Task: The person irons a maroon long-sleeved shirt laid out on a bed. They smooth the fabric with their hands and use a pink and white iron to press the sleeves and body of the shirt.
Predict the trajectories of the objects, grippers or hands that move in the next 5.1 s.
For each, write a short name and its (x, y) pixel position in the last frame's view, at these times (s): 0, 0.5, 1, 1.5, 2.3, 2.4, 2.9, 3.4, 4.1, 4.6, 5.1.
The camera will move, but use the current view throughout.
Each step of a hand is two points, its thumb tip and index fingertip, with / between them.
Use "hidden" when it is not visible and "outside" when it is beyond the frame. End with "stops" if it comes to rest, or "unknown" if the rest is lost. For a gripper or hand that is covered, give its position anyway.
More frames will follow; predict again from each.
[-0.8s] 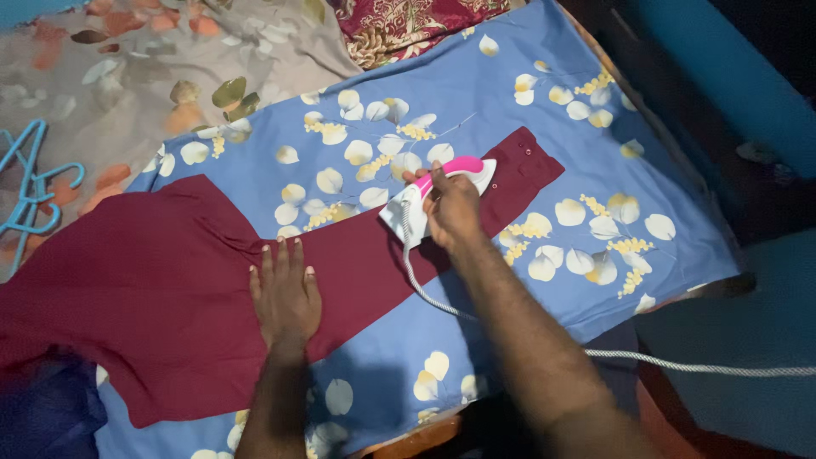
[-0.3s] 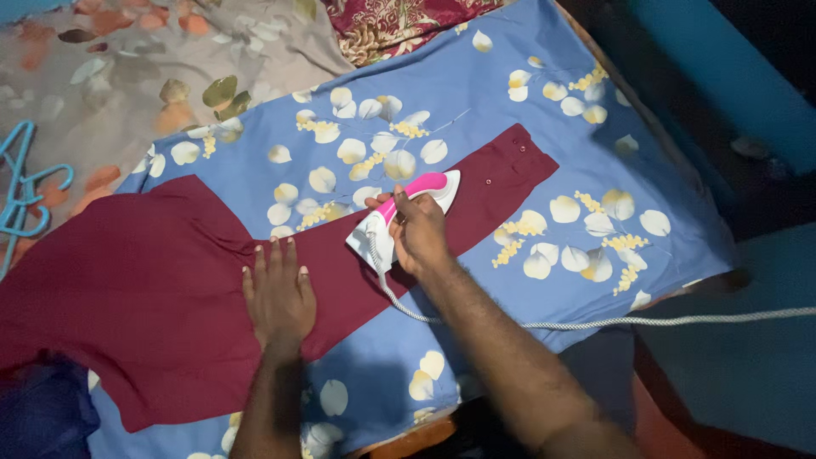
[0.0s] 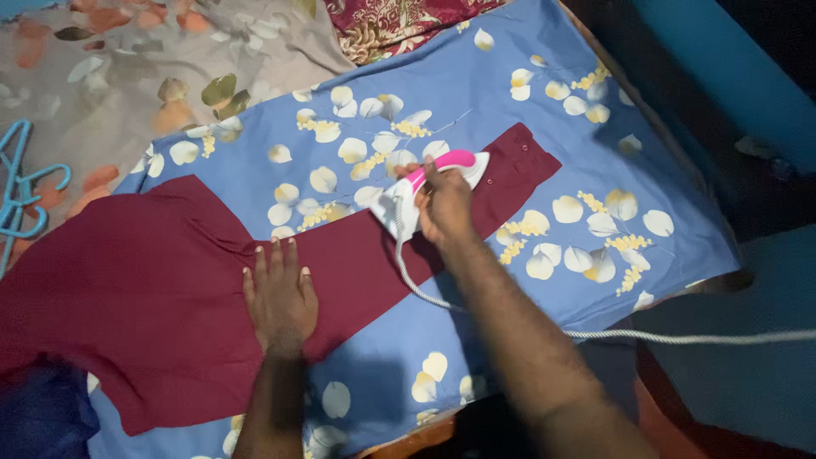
pink and white iron: (428, 189) (391, 224) (436, 176) (379, 228) (393, 216) (384, 226) (450, 166) (419, 231) (464, 266) (451, 247) (442, 253)
left hand: (305, 272)/(287, 241) (306, 272)/(288, 239) (305, 271)/(288, 241) (304, 269)/(287, 239) (308, 268)/(286, 241) (308, 269)/(285, 241) (311, 268)/(284, 240) (309, 269)/(284, 242) (303, 266)/(275, 240) (281, 268)/(252, 242) (295, 305)/(271, 270)
right hand: (432, 158)/(412, 166) (393, 193)/(385, 202) (440, 144)/(424, 153) (377, 196)/(362, 208) (399, 190)/(388, 197) (387, 198)/(376, 205) (460, 134)/(446, 143) (425, 196)/(417, 210) (466, 238)/(468, 253) (446, 222)/(464, 239) (433, 237)/(453, 247)

